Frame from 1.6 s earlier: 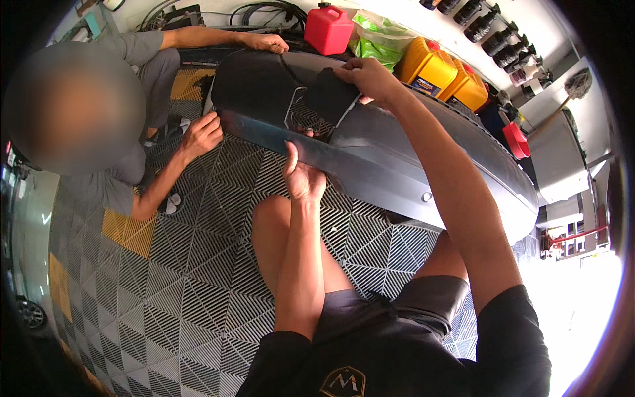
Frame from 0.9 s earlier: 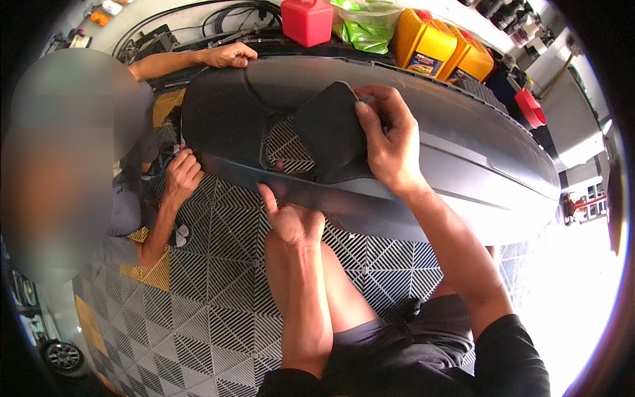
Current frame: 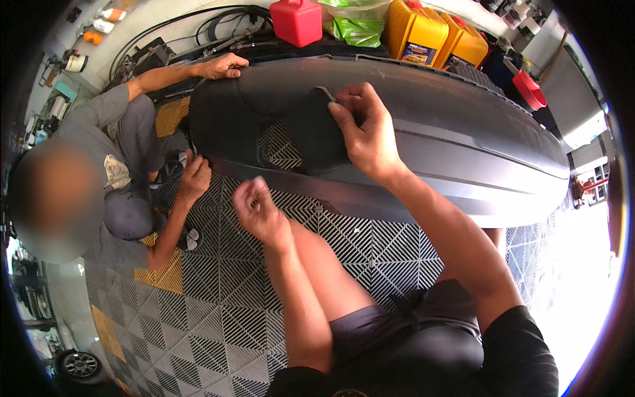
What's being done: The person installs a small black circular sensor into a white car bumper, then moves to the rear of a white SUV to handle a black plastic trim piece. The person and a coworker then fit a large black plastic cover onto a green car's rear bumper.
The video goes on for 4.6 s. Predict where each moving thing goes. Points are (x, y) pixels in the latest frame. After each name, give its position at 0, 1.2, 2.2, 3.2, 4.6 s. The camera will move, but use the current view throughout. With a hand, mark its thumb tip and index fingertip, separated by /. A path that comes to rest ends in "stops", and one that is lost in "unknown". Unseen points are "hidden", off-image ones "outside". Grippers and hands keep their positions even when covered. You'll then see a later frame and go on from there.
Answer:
large dark grey car bumper: (392, 139) (415, 144) (399, 134) (313, 117) (318, 121)
small black plastic cover panel: (316, 129) (322, 130) (306, 119) (325, 140) (314, 137)
left hand: (261, 182)/(254, 181) (289, 176)/(280, 165) (248, 179)/(261, 191) (254, 203)/(276, 194) (248, 207)/(274, 198)
right hand: (334, 108)/(344, 99) (329, 117)/(340, 105) (317, 105)/(326, 93) (349, 131)/(378, 125) (344, 136)/(364, 123)

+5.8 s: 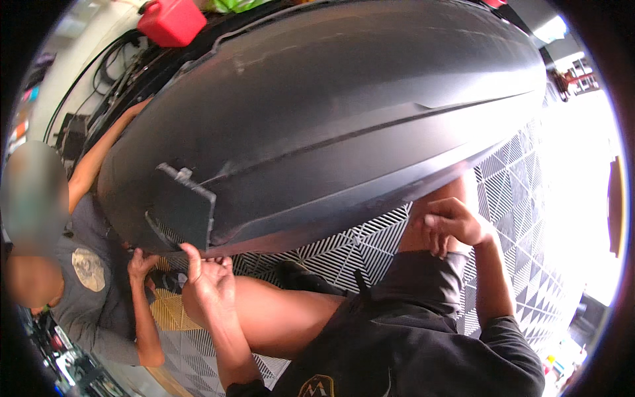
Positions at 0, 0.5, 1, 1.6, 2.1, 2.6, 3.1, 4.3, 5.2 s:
large dark grey car bumper: (327, 134) (361, 125) (432, 103) (491, 92) (498, 67) (511, 68) hidden hidden hidden
left hand: (182, 247)/(198, 249) (173, 242)/(188, 240) (167, 230)/(171, 219) (143, 221)/(154, 205) (152, 194)/(162, 175) (229, 197)/(248, 161) unknown
right hand: (429, 216)/(426, 227) (495, 156)/(486, 162) (503, 144)/(490, 130) (554, 144)/(546, 127) (558, 121)/(545, 105) (566, 127)/(553, 113) unknown

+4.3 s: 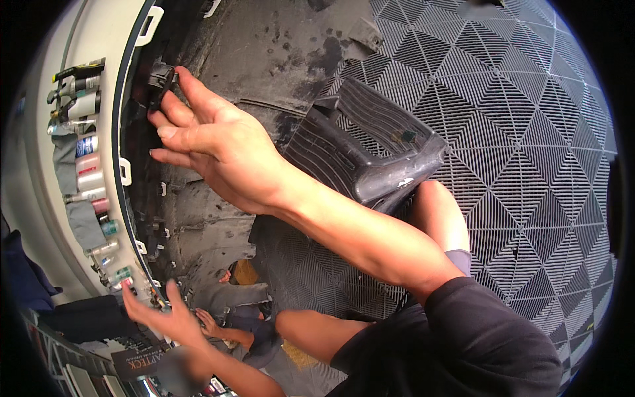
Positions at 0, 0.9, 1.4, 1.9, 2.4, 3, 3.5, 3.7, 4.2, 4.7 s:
large dark grey car bumper: (184, 184) (186, 165) (181, 159) (183, 133) (194, 137) (197, 155) (188, 161) (198, 158) (206, 148) (230, 95)
left hand: (152, 279)/(131, 281) (159, 251)/(151, 261) (162, 249)/(152, 259) (202, 137)/(174, 62) (164, 151)/(179, 70) (176, 151)/(183, 73) (167, 151)/(179, 69) (168, 158)/(180, 74) (173, 159)/(185, 75) (206, 169)/(202, 83)
right hand: (168, 139)/(187, 75) (187, 78)/(194, 60) (191, 73)/(194, 59) (197, 84)/(190, 62) (202, 97)/(198, 79) (199, 111)/(202, 95) (186, 113)/(200, 129) (191, 113)/(206, 135) (200, 108)/(214, 133) (241, 134)/(235, 89)

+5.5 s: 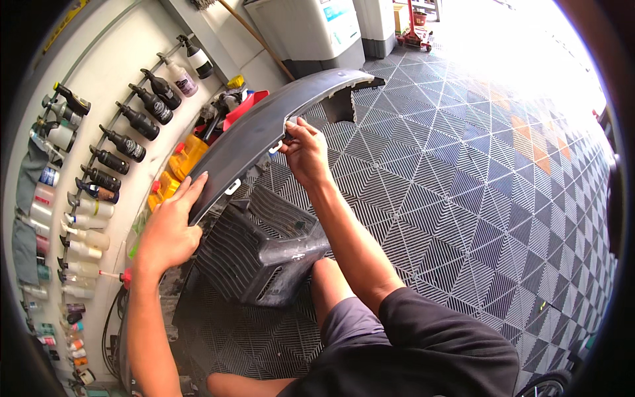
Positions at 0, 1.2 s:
large dark grey car bumper: (228, 164) (215, 179)
left hand: (186, 229)/(201, 175) (237, 152)/(264, 105)

